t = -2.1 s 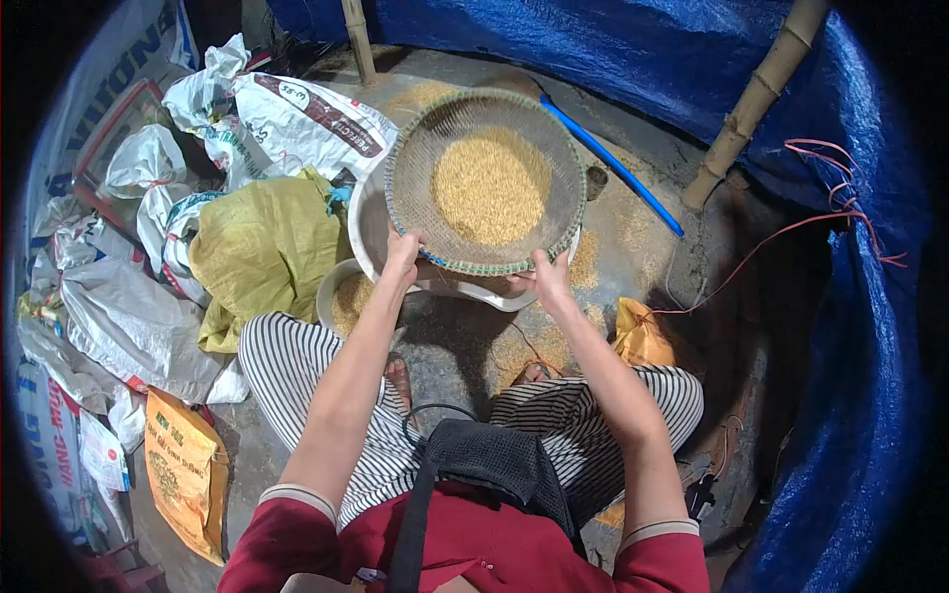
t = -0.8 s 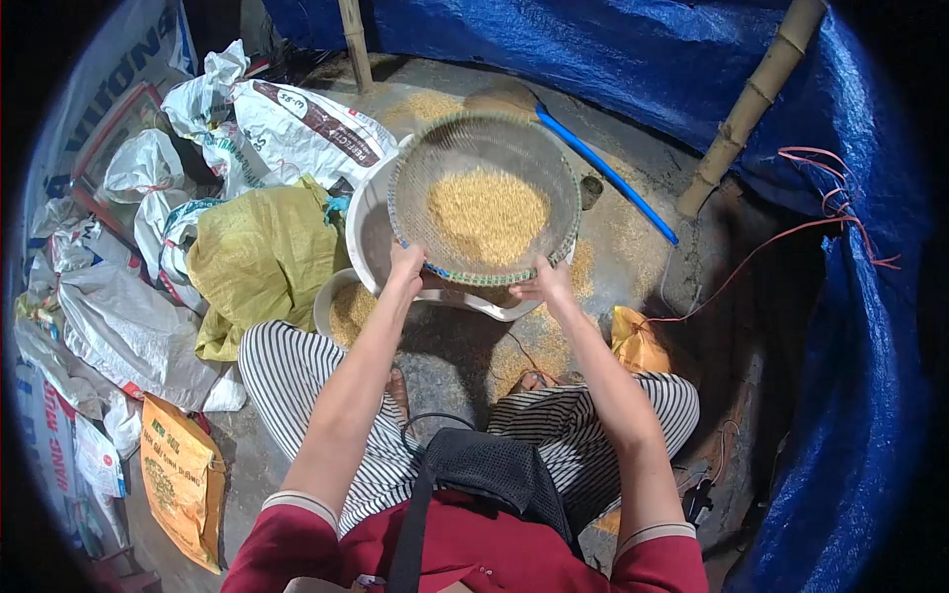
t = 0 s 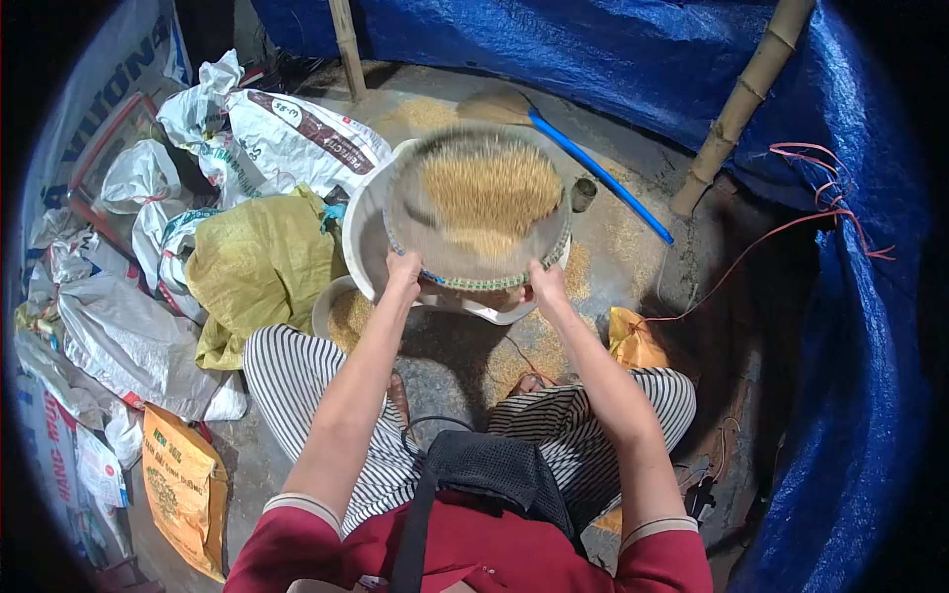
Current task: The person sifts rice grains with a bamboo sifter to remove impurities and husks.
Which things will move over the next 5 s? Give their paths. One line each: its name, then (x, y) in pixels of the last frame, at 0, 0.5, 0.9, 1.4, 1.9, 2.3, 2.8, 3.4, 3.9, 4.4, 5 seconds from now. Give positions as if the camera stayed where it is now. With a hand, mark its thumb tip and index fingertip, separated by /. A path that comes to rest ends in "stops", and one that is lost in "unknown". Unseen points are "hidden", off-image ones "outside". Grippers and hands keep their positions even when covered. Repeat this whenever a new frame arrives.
round woven bamboo sifter: (477, 206) (481, 191) (487, 177) (485, 204) (484, 218) (486, 197) (486, 179) (483, 182) (484, 173) (485, 158) (485, 158)
left hand: (417, 251)/(406, 233) (419, 253)/(412, 234) (419, 241)/(413, 223) (424, 249)/(423, 236) (431, 260)/(427, 244) (428, 248)/(419, 230) (420, 238)/(409, 218) (419, 242)/(415, 229) (415, 235)/(407, 215) stops

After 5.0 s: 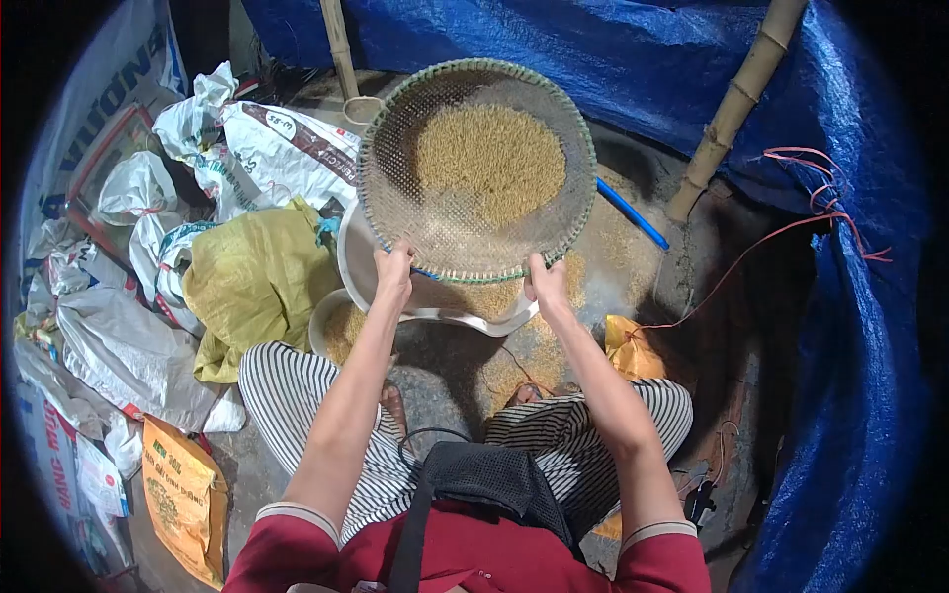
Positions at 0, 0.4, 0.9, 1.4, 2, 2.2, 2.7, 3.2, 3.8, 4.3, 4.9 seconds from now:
round woven bamboo sifter: (477, 170) (473, 215) (475, 229) (474, 219) (470, 224) (472, 202) (472, 230) (472, 234) (471, 226) (469, 228) (490, 186)
left hand: (412, 249)/(404, 233) (416, 269)/(407, 252) (417, 271)/(414, 256) (417, 264)/(412, 254) (415, 270)/(412, 256) (411, 263)/(409, 249) (413, 275)/(411, 264) (413, 275)/(405, 260) (409, 274)/(402, 255) (411, 280)/(408, 267) (418, 256)/(414, 240)
right hand: (534, 257)/(532, 268) (531, 270)/(527, 279) (529, 278)/(527, 286) (531, 268)/(530, 274) (530, 269)/(529, 279) (529, 270)/(528, 279) (527, 272)/(527, 282) (528, 278)/(529, 288) (529, 279)/(527, 284) (525, 272)/(528, 278) (534, 273)/(535, 281)

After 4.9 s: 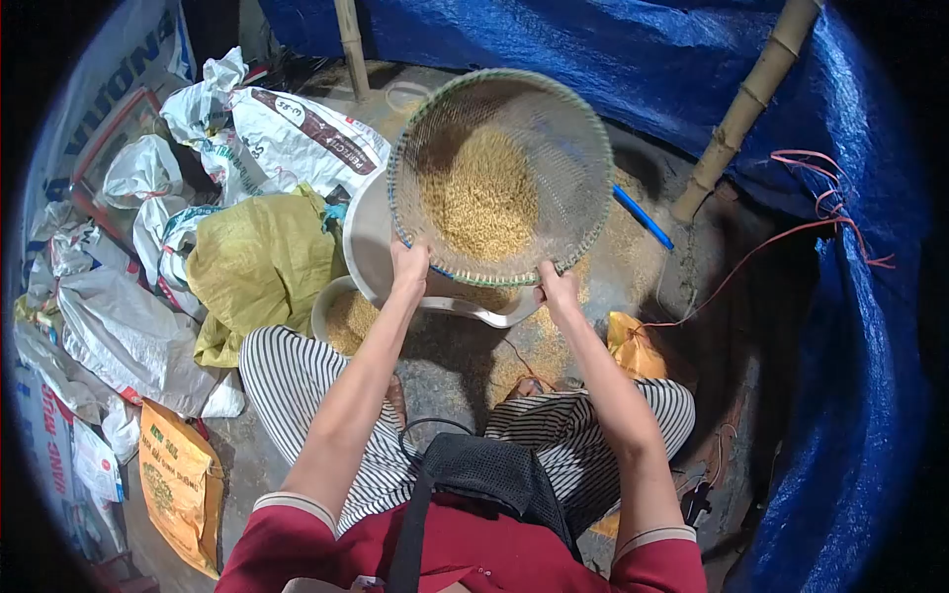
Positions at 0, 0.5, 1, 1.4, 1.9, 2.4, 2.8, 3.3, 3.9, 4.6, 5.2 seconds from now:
round woven bamboo sifter: (500, 176) (475, 185) (480, 179) (461, 193) (437, 183) (448, 178) (477, 127) (472, 143) (399, 186) (509, 143) (465, 150)
small translucent plastic bucket: (344, 314) (344, 314) (344, 314) (344, 314) (348, 320) (293, 309) (337, 265) (416, 261) (428, 264) stops
left hand: (425, 244)/(421, 228) (413, 255)/(412, 243) (408, 239)/(405, 227) (345, 224)/(352, 224) (336, 340)/(339, 343) (264, 300)/(254, 303) (300, 260)/(295, 270) (390, 253)/(381, 259) (397, 250)/(391, 258) stops
right hand: (541, 265)/(541, 273) (532, 264)/(538, 271) (541, 250)/(534, 265) (521, 260)/(518, 263) (478, 245)/(481, 249) (482, 241)/(482, 244) (502, 214)/(498, 217) (521, 233)/(531, 226) (496, 243)/(517, 204) (534, 233)/(531, 229) (527, 229)/(529, 221)

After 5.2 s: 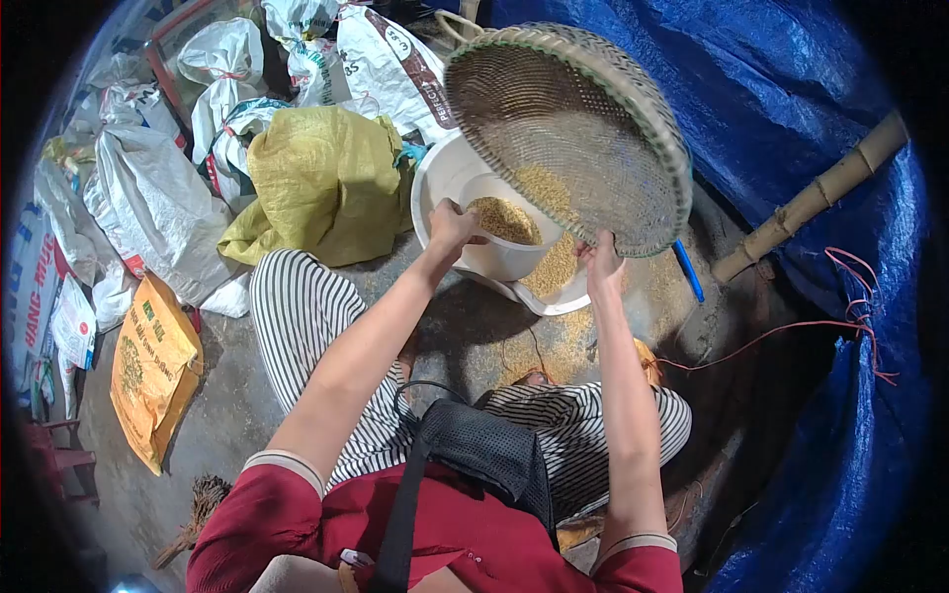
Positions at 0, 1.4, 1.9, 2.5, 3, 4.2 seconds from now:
round woven bamboo sifter: (569, 139) (575, 170) (608, 191) (662, 208) (577, 187) (539, 236)
large white plastic basin: (519, 222) (519, 222) (519, 222) (532, 219) (541, 288) (541, 288)
small translucent plastic bucket: (507, 227) (373, 268) (380, 264) (376, 258) stops
left hand: (478, 210)/(468, 214) (339, 253)/(334, 260) (367, 229)/(344, 227) (451, 253)/(447, 254) (459, 239)/(436, 223) (483, 238)/(476, 204)
right hand: (601, 231)/(603, 225) (555, 232)/(550, 235) (585, 248)/(579, 250) (639, 274)/(632, 274) (591, 268)/(585, 271) (548, 315)/(561, 300)

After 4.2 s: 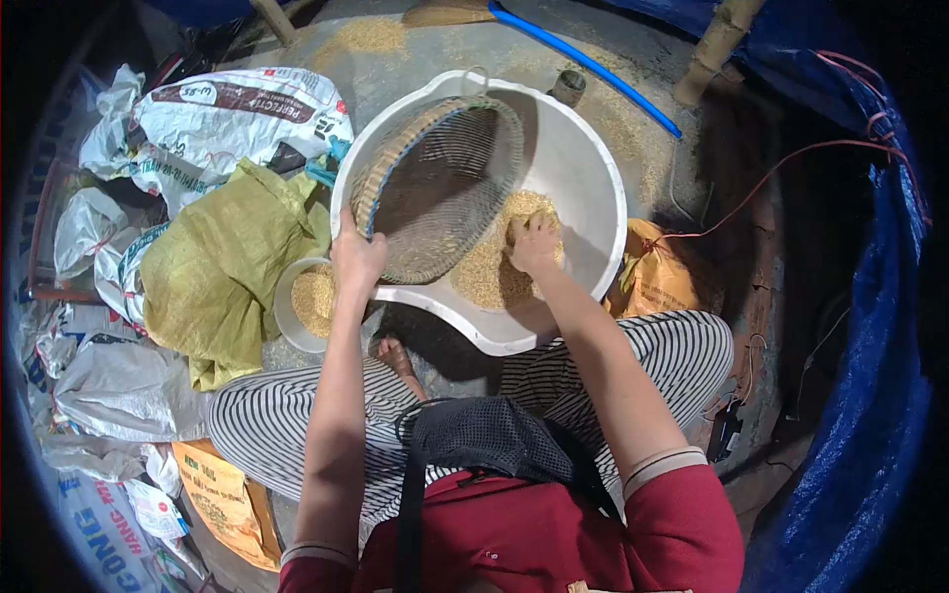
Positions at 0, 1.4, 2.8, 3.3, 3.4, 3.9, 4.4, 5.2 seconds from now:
round woven bamboo sifter: (437, 188) (400, 131) (374, 125) (367, 130) (368, 132) (371, 135) (435, 170) (417, 163)
left hand: (375, 237)/(347, 204) (360, 211)/(354, 205) (346, 213)/(328, 204) (340, 213)/(337, 212) (345, 219)/(331, 210) (352, 223)/(340, 216) (394, 243)/(376, 230) (394, 244)/(392, 235)
right hand: (513, 246)/(519, 222) (454, 278)/(473, 252) (525, 216)/(528, 210) (453, 240)/(463, 220) (439, 261)/(442, 243) (486, 294)/(495, 292) (484, 172)/(490, 182) (529, 160)/(563, 137)

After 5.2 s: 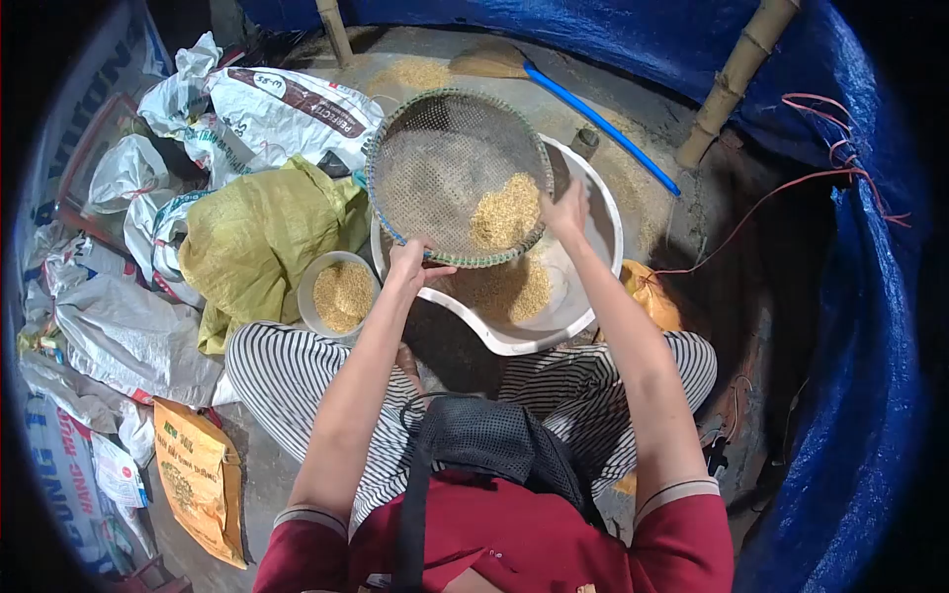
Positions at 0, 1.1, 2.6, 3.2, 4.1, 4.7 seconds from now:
round woven bamboo sifter: (460, 178) (478, 153) (369, 143) (499, 238) (478, 271) (478, 271)
large white plastic basin: (501, 252) (501, 252) (589, 145) (614, 106) (476, 148) (457, 139)
left hand: (430, 240)/(427, 236) (443, 222)/(444, 215) (360, 210)/(365, 205) (455, 276)/(454, 272) (364, 173)/(370, 171) (379, 197)/(385, 177)
right hand: (547, 191)/(576, 175) (574, 218)/(577, 222) (664, 214)/(670, 207) (681, 209)/(694, 195) (618, 214)/(626, 174) (618, 215)/(620, 183)

